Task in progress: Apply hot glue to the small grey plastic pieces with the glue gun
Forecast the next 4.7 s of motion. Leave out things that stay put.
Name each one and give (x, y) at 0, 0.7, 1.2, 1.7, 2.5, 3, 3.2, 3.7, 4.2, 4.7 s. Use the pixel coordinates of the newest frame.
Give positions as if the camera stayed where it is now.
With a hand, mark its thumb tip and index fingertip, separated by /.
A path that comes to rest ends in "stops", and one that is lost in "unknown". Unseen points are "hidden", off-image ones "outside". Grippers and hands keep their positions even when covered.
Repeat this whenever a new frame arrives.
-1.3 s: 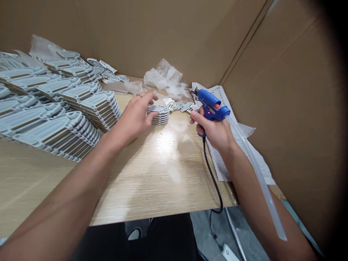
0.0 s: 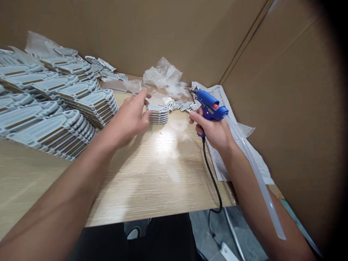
blue hot glue gun: (209, 105) (209, 106) (208, 105) (208, 105) (208, 106) (208, 106) (209, 106) (208, 107) (222, 106) (229, 104)
left hand: (150, 113)/(152, 99) (150, 113)/(153, 99) (152, 114)/(153, 98) (153, 111)/(157, 102) (153, 112)/(157, 102) (153, 112)/(157, 103) (153, 111)/(157, 103) (153, 112)/(158, 104) (169, 111)/(174, 104) (182, 107)/(181, 105)
right hand: (186, 112)/(201, 118) (186, 112)/(201, 118) (185, 113)/(200, 119) (186, 113)/(200, 119) (187, 114)/(199, 119) (185, 114)/(198, 120) (185, 113)/(199, 120) (184, 113)/(198, 120) (205, 113)/(211, 116) (209, 105)/(218, 109)

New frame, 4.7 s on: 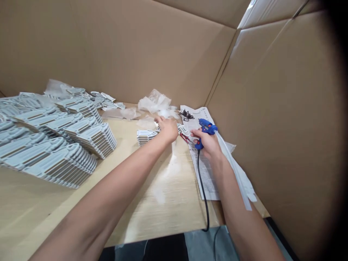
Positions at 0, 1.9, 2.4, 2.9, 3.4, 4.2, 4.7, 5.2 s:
blue hot glue gun: (207, 128) (182, 145) (187, 140) (188, 137) (194, 131) (194, 131) (188, 135) (189, 134)
small grey arched plastic piece: hidden (153, 148) (162, 152) (157, 149) (156, 148) (156, 142) (162, 145) (158, 143)
small translucent plastic film: hidden hidden (172, 154) (170, 147) (168, 147) stops
left hand: (171, 130)/(172, 127) (164, 147)/(157, 150) (173, 155)/(165, 151) (170, 153)/(161, 149) (169, 152)/(160, 148) (160, 141)/(160, 146) (163, 144)/(164, 149) (161, 142)/(161, 146)
right hand: (190, 130)/(199, 132) (181, 164)/(183, 159) (172, 158)/(185, 152) (168, 148)/(177, 150) (176, 137)/(185, 137) (172, 141)/(189, 140) (166, 144)/(183, 144) (169, 142)/(181, 144)

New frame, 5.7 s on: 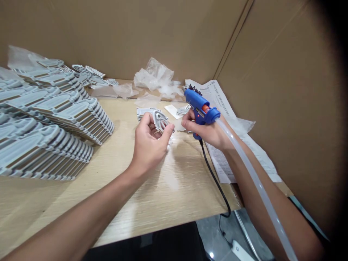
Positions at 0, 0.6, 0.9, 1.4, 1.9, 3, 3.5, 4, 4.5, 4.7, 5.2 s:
blue hot glue gun: (201, 109) (201, 110) (208, 105) (205, 107) (199, 111) (234, 95) (211, 105) (197, 114) (196, 114) (195, 115) (200, 113)
small grey arched plastic piece: (161, 122) (159, 122) (153, 121) (158, 119) (162, 121) (162, 121) (160, 119) (163, 122) stops
small translucent plastic film: (177, 125) (175, 127) (176, 124) (178, 119) (171, 125) hidden (180, 120) (170, 127) (169, 127) (169, 127) (172, 128)
left hand: (176, 124)/(162, 126) (175, 125)/(163, 125) (168, 122)/(161, 119) (174, 116)/(164, 120) (171, 130)/(168, 114) (171, 119)/(175, 125) (175, 112)/(175, 116) (175, 127)/(170, 114) (177, 130)/(171, 115) (177, 131)/(171, 116) (174, 126)/(167, 117)
right hand: (180, 124)/(196, 123) (176, 130)/(195, 124) (186, 117)/(199, 119) (178, 120)/(197, 122) (172, 123)/(191, 124) (205, 101)/(222, 101) (180, 121)/(200, 117) (172, 129)/(189, 129) (170, 126)/(187, 125) (168, 129)/(186, 126) (171, 124)/(188, 122)

